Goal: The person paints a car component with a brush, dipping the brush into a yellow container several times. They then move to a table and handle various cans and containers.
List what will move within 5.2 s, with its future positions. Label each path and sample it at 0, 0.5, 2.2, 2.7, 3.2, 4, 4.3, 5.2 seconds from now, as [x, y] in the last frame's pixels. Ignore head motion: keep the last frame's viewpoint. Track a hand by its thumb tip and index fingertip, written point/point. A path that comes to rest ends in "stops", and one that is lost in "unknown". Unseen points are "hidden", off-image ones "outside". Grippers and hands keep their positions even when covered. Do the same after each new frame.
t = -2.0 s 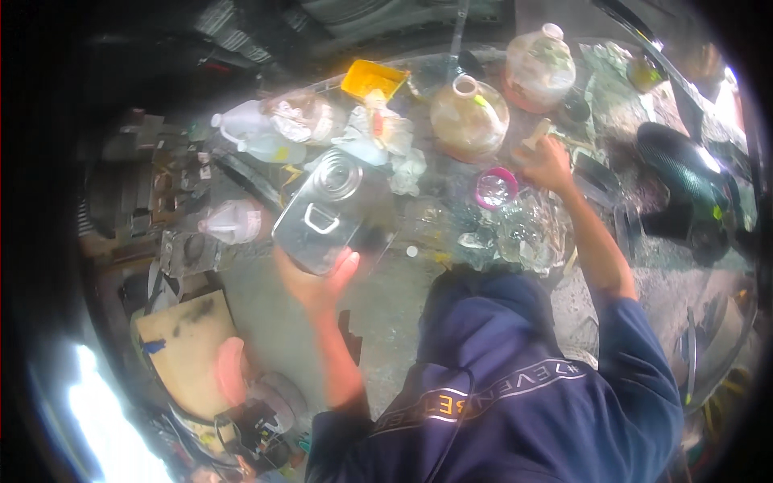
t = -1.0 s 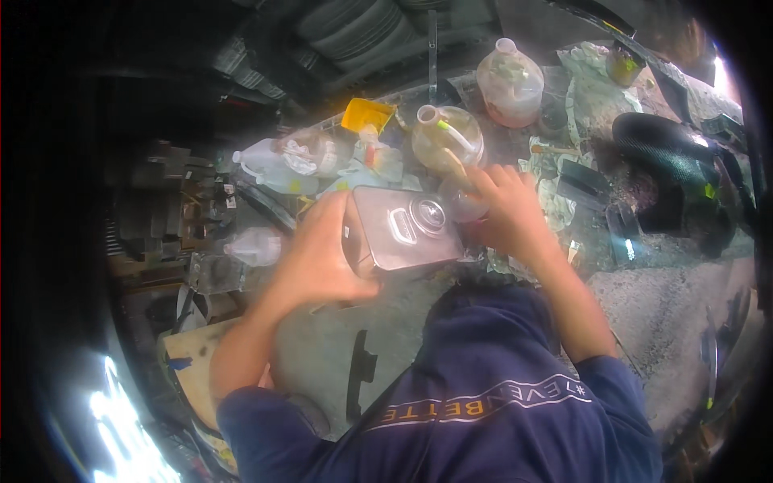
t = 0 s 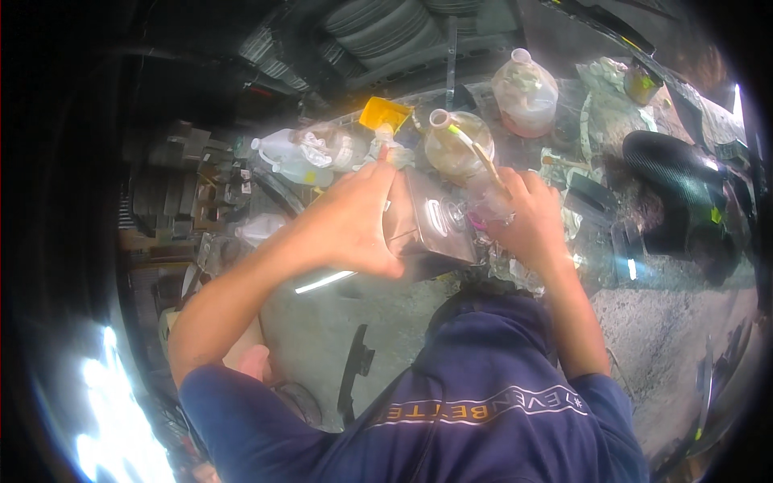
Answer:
rectangular metal can: [417, 225] [421, 219] [340, 215] [337, 209] [365, 228] [355, 220] stops
small clear plastic cup: [486, 203] [486, 205] [518, 162] [532, 183] [527, 180] [513, 177] stops
wooden-handled paintbrush with orange band: [486, 165] [485, 171] [530, 143] [539, 161] [535, 165] [530, 178] [526, 181] [533, 148]
left hand: [391, 257]/[386, 202] [396, 256]/[399, 198] [344, 256]/[311, 209] [351, 230]/[318, 226] [381, 246]/[346, 244] [362, 240]/[307, 239] [365, 229]/[321, 227] [363, 226]/[331, 223]
right hand: [495, 218]/[505, 171] [492, 222]/[501, 175] [518, 187]/[527, 145] [528, 195]/[534, 167] [525, 186]/[549, 153] [529, 186]/[521, 180] [530, 185]/[523, 182] [534, 148]/[535, 146]

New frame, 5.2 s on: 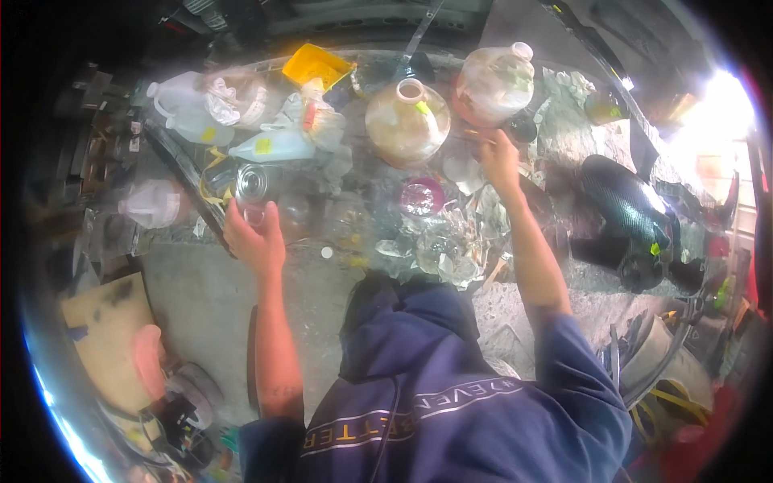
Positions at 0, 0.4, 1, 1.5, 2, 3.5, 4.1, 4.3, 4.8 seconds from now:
wooden-handled paintbrush with orange band: [482, 139] [474, 146] [534, 179] [508, 218] [498, 241] [507, 219] [493, 237] [499, 188] [500, 162]
left hand: [272, 205]/[233, 199] [272, 207]/[232, 200] [270, 206]/[232, 199] [263, 206]/[227, 201] [265, 207]/[228, 202] [263, 210]/[230, 204] [265, 214]/[228, 209] [280, 204]/[234, 197] [293, 203]/[239, 198]
right hand: [484, 139]/[485, 138] [474, 151]/[476, 148] [555, 186]/[558, 185] [519, 222]/[521, 218] [504, 252]/[503, 243] [519, 225]/[518, 222] [505, 244]/[503, 231] [509, 199]/[517, 184] [497, 155]/[503, 153]

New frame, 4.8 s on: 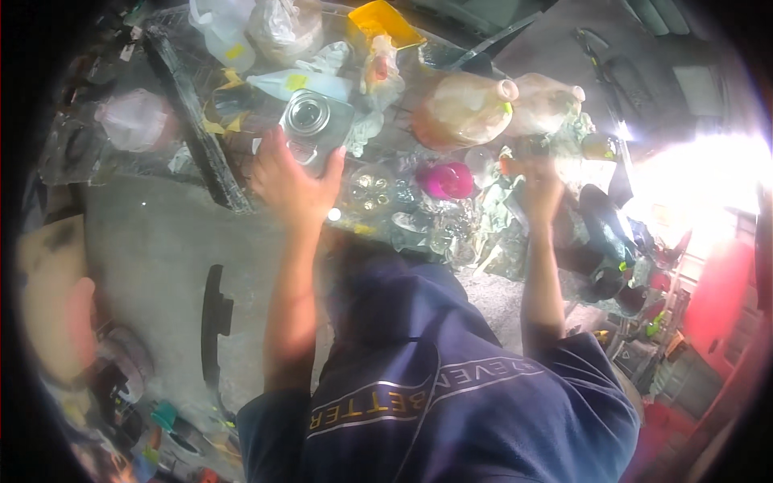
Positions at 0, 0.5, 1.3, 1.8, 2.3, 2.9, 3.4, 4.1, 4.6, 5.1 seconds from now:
wooden-handled paintbrush with orange band: [519, 167] [501, 167] [473, 168] stops
thin wooden stick brush: hidden hidden [504, 161] [504, 169] [502, 162] [509, 159] [478, 156] hidden hidden hidden
left hand: [336, 150]/[277, 127] [324, 153]/[273, 129] [310, 151]/[264, 130] [313, 150]/[264, 129] unknown
right hand: [523, 161]/[527, 161] [466, 160]/[470, 156] [514, 173]/[513, 166] [514, 178]/[513, 168] [513, 170]/[513, 166] [520, 178]/[512, 166] [484, 162]/[479, 157] [473, 164]/[470, 159] [476, 157]/[478, 151] [489, 165]/[489, 153]

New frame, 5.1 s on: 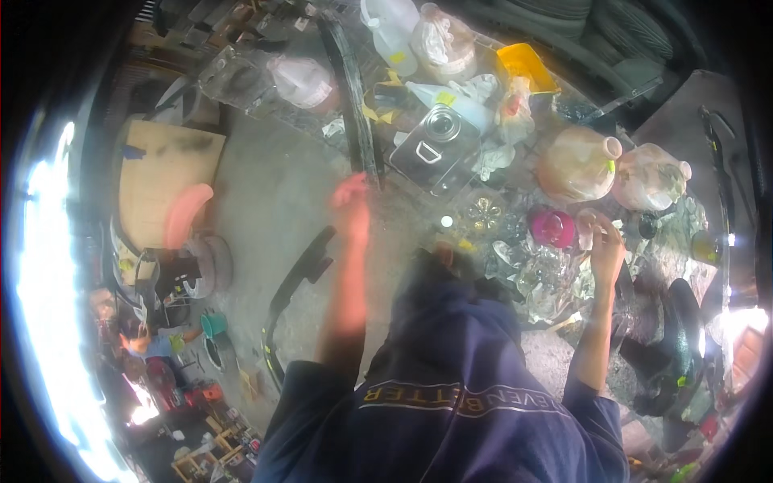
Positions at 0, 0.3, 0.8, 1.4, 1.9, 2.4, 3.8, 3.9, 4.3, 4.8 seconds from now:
rectangular metal can: [436, 149] [436, 149] [436, 149] [436, 149] [436, 149] [436, 149] [436, 149] [447, 151] [432, 135] [363, 138]
crumpled white rag: [436, 45] [436, 45] [436, 45] [436, 45] [436, 45] [436, 45] [416, 84] [435, 82] [478, 110] [433, 160]
left hand: [363, 186]/[365, 185] [329, 232]/[335, 231] [327, 215]/[328, 217] [277, 212]/[277, 208] [315, 206]/[315, 202] [316, 168]/[316, 178] [396, 48]/[409, 55] [424, 61]/[436, 65] [465, 117]/[467, 110] [407, 123]/[429, 158]
right hand: [599, 229]/[603, 217] [593, 260]/[596, 248] [516, 229]/[518, 216] [490, 169]/[495, 166] [514, 211]/[516, 222] [496, 167]/[504, 154] [409, 180]/[462, 189] [426, 168]/[470, 187] [436, 162]/[466, 161] [382, 168]/[397, 129]

